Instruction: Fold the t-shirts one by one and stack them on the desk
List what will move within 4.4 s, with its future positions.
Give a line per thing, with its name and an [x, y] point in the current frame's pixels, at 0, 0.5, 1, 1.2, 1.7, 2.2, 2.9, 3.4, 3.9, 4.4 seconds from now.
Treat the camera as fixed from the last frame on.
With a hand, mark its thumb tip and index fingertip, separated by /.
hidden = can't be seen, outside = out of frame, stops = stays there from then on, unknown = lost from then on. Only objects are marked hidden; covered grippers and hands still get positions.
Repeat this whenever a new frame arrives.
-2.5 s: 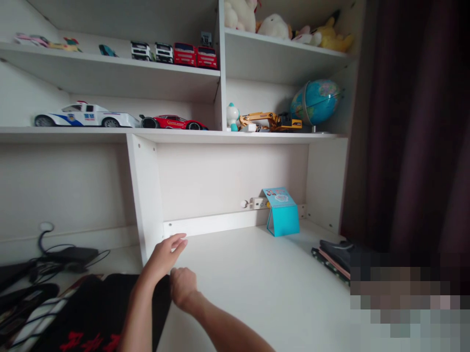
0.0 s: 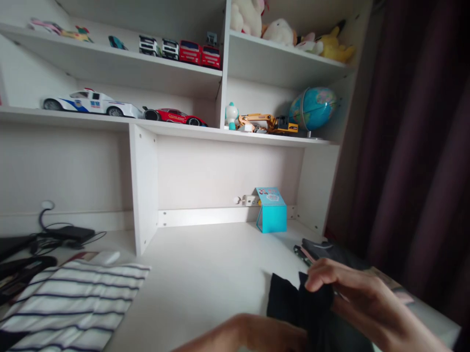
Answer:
black t-shirt with colorful round print: [312, 315] [283, 285] [269, 271] [242, 223] [234, 275] [237, 279] [234, 280] [225, 278] [227, 285] [227, 285]

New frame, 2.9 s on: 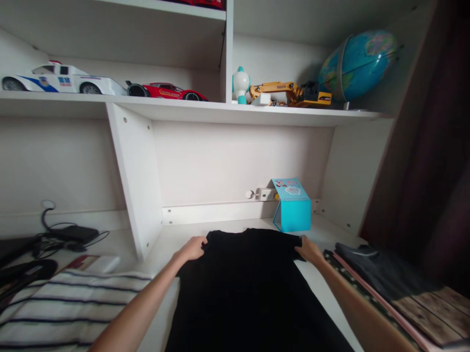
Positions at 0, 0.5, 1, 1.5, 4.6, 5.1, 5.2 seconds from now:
black t-shirt with colorful round print: [250, 293] [239, 290] [242, 302] [242, 302] hidden [265, 301] [264, 301]
left hand: [200, 250]/[207, 245] [206, 236]/[207, 232] unknown
right hand: [298, 245]/[297, 240] [271, 237]/[270, 230] [230, 254]/[236, 240] outside unknown

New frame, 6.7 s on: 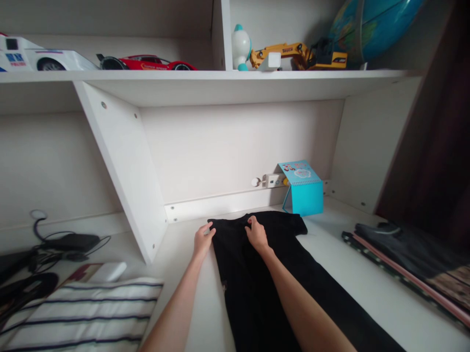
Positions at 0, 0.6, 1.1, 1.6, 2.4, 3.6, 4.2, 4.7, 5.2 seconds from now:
black t-shirt with colorful round print: [268, 284] [277, 295] [285, 296] [285, 301] [279, 300] hidden [269, 296] [266, 299] [270, 295]
left hand: [213, 229]/[214, 223] [232, 237]/[232, 229] [231, 236]/[226, 226] [230, 235]/[227, 227] [235, 238]/[230, 227] [238, 244]/[233, 229] [217, 226]/[217, 220] [221, 231]/[218, 220] [216, 232]/[216, 221]
right hand: [249, 228]/[248, 224] [243, 265]/[248, 264] [241, 318]/[236, 304] outside [254, 236]/[249, 234] unknown

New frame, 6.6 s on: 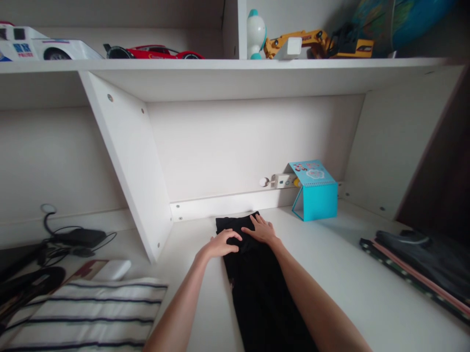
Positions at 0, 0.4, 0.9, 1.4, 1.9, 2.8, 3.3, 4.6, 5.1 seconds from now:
black t-shirt with colorful round print: [261, 284] [261, 284] [261, 288] [264, 290] [264, 290] [264, 290] [282, 316] [272, 211] [282, 288]
left hand: [236, 251]/[241, 239] [239, 252]/[245, 246] [233, 247]/[240, 251] [249, 248]/[241, 230] [248, 245]/[242, 230] outside outside [247, 227]/[250, 204] outside/[327, 317]

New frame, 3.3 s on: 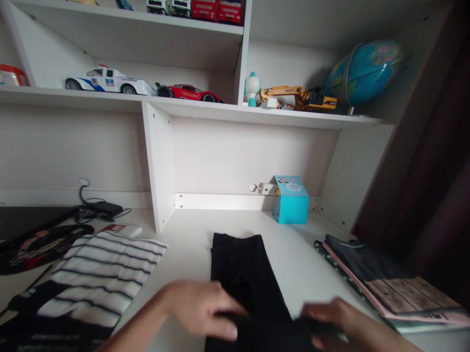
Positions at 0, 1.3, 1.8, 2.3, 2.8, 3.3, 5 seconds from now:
black t-shirt with colorful round print: [250, 298] [255, 212] [253, 274] [256, 264] [263, 268] [276, 280] [402, 285]
left hand: [225, 330]/[234, 325] [225, 207]/[230, 195] [256, 283]/[264, 268] [234, 257]/[239, 250] [241, 264]/[238, 254] [259, 280]/[251, 260] [257, 288]/[265, 283]

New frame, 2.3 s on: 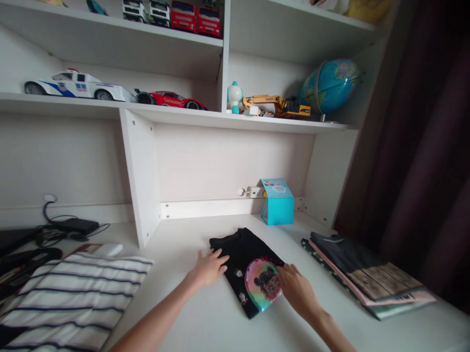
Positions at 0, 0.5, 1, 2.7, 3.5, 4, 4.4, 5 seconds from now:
black t-shirt with colorful round print: [248, 270] [257, 274] [272, 286] [380, 281] stops
white t-shirt with black stripes: [77, 298] [77, 298] [77, 298] [77, 298] [67, 294] [104, 229] [226, 270] [240, 272]
left hand: [226, 266]/[230, 258] [233, 272]/[230, 263] [252, 288]/[244, 267] [251, 297]/[258, 290] [248, 293]/[255, 291] unknown
right hand: [280, 273]/[277, 277] [296, 278]/[292, 278] [295, 277]/[290, 269] unknown

